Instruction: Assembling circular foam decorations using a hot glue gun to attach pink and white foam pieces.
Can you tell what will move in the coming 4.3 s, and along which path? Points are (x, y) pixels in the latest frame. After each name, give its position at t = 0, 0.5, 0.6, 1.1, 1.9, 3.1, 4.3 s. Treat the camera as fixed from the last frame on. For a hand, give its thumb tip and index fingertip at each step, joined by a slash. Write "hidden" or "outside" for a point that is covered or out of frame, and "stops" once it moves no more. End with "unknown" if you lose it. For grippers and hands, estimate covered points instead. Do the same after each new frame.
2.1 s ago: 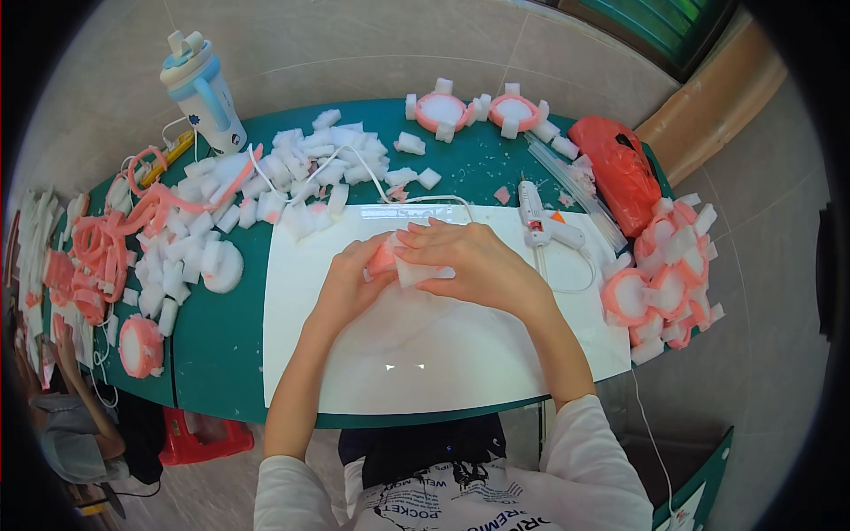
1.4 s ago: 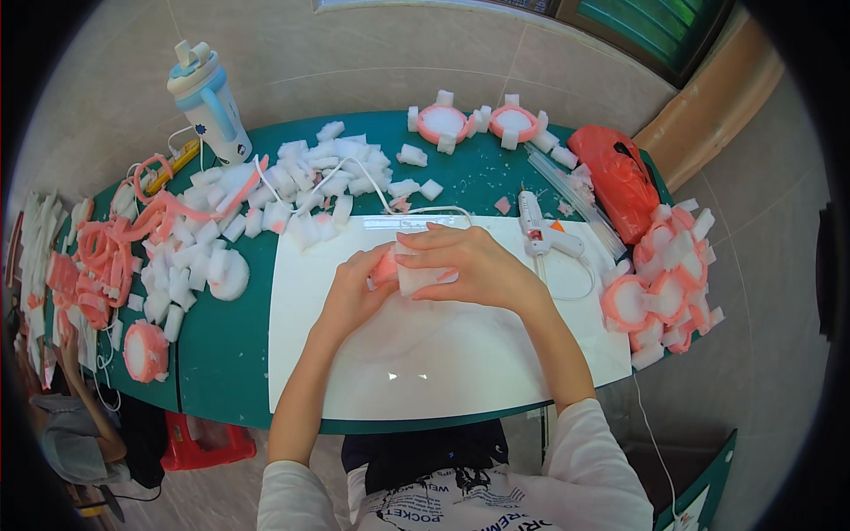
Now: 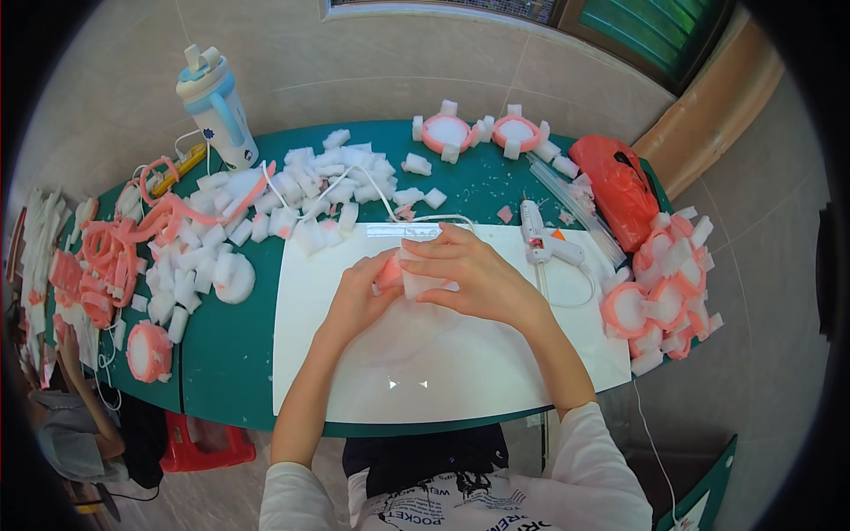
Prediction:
right hand: (425, 302)/(407, 270) (426, 297)/(410, 265) (429, 295)/(413, 265) (428, 297)/(412, 268) (425, 296)/(405, 268) (432, 295)/(413, 267) (425, 280)/(413, 269)

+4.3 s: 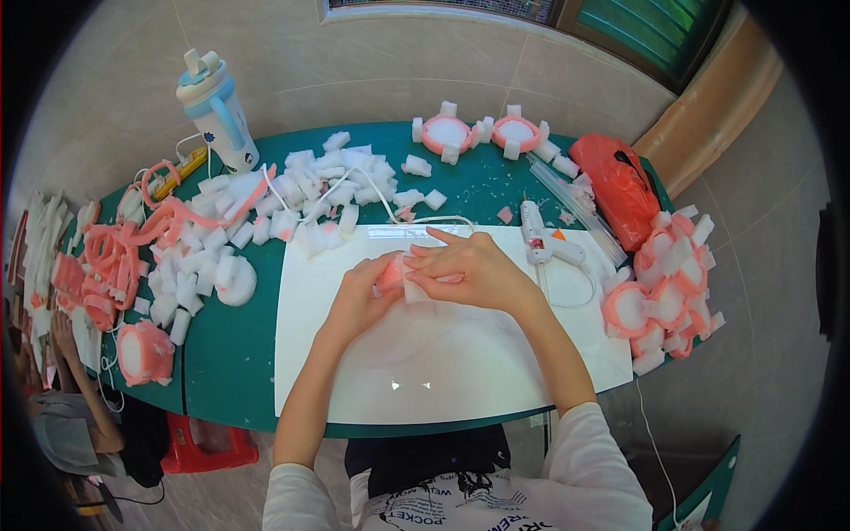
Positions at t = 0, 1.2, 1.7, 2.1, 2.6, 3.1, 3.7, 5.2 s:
pink foam ring with white blocks: (398, 273) (409, 255) (419, 258) (423, 258) (416, 258) (457, 274) (718, 258) (707, 259)
left hand: (402, 296)/(400, 256) (406, 275)/(345, 235) (396, 272)/(365, 230) (419, 308)/(379, 230) (416, 302)/(373, 229) (419, 328)/(390, 232) (400, 281)/(406, 282) (157, 353)/(122, 353)
right hand: (425, 281)/(412, 270) (448, 312)/(447, 232) (450, 298)/(458, 231) (457, 290)/(460, 232) (451, 284)/(454, 237) (503, 279)/(501, 250) (724, 286)/(727, 286) (595, 279)/(599, 260)

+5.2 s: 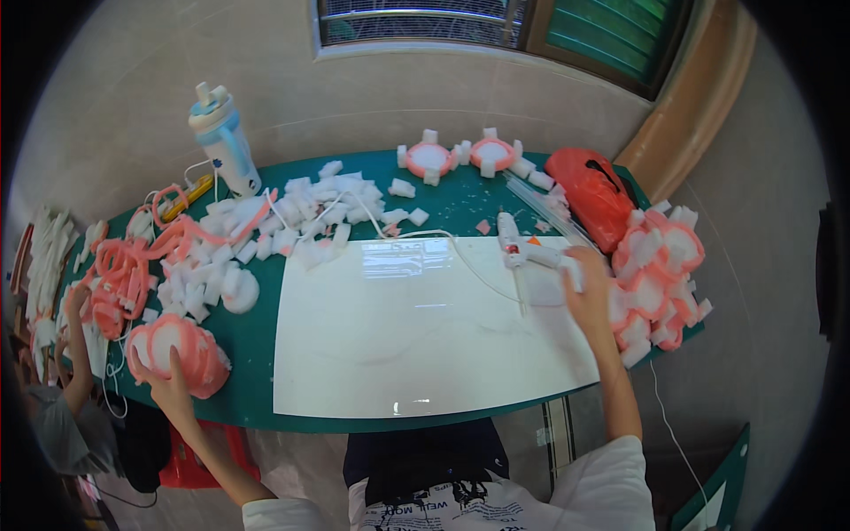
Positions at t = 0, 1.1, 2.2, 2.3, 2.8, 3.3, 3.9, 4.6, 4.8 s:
pink foam ring with white center: (162, 348) (373, 248) (391, 241) (395, 241) (402, 250) (405, 254) (404, 252) stops
white hot glue gun: (519, 244) (544, 216) (498, 263) (490, 270) stops
left hand: (168, 348)/(134, 346) (368, 269)/(353, 239) (387, 266)/(370, 254) (389, 268)/(371, 258) (394, 274)/(378, 265) (398, 278)/(383, 269) unknown
right hand: (573, 276)/(575, 257) (536, 234)/(543, 220) (483, 277)/(483, 264) (476, 285)/(475, 270) (470, 292)/(467, 283) (469, 299)/(468, 291) (471, 301)/(474, 297) stops

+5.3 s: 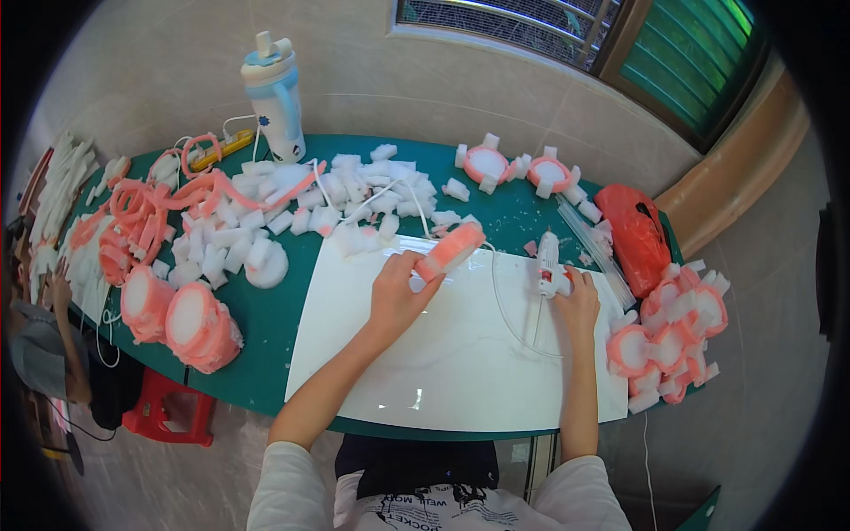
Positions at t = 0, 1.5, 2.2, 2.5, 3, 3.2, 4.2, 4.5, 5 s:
pink foam ring with white center: (449, 251) (447, 242) (455, 266) (457, 267) (455, 267) stops
small white foam block: hidden (264, 262) (505, 258) (498, 262) (494, 270) (493, 272) (487, 279) stops
left hand: (438, 276)/(421, 264) (425, 264)/(416, 248) (429, 289)/(435, 266) (429, 292)/(436, 270) (425, 289)/(436, 265) (424, 289)/(435, 266) (422, 288)/(436, 268) stops
right hand: (559, 290)/(569, 268) (285, 317)/(273, 302) (505, 278)/(518, 278) (498, 283)/(511, 279) (491, 289)/(500, 261) (490, 292)/(496, 266) (492, 287)/(495, 275) stops

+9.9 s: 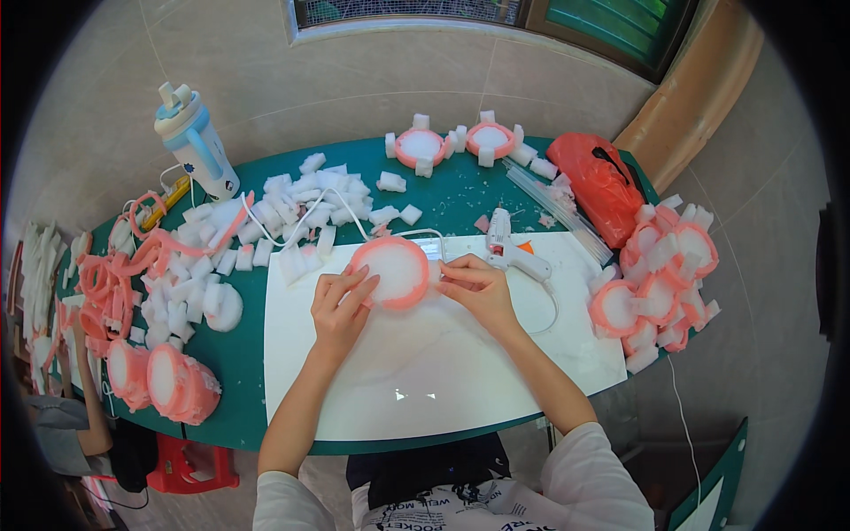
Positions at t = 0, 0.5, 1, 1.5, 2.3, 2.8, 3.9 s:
pink foam ring with white center: (392, 273) (391, 273) (392, 275) (394, 291) (391, 294) (382, 281) (391, 297)
small white foam block: (434, 273) (433, 274) (432, 286) (440, 299) (439, 303) (429, 269) (431, 276)
left hand: (363, 295)/(376, 278) (363, 296)/(377, 277) (367, 286)/(364, 259) (386, 302)/(372, 261) (384, 303)/(368, 260) (377, 287)/(359, 244) (382, 291)/(385, 274)
right hand: (440, 289)/(437, 268) (438, 288)/(437, 267) (439, 282)/(436, 270) (441, 281)/(439, 292) (439, 282)/(435, 292) (442, 284)/(438, 265) (434, 296)/(440, 283)

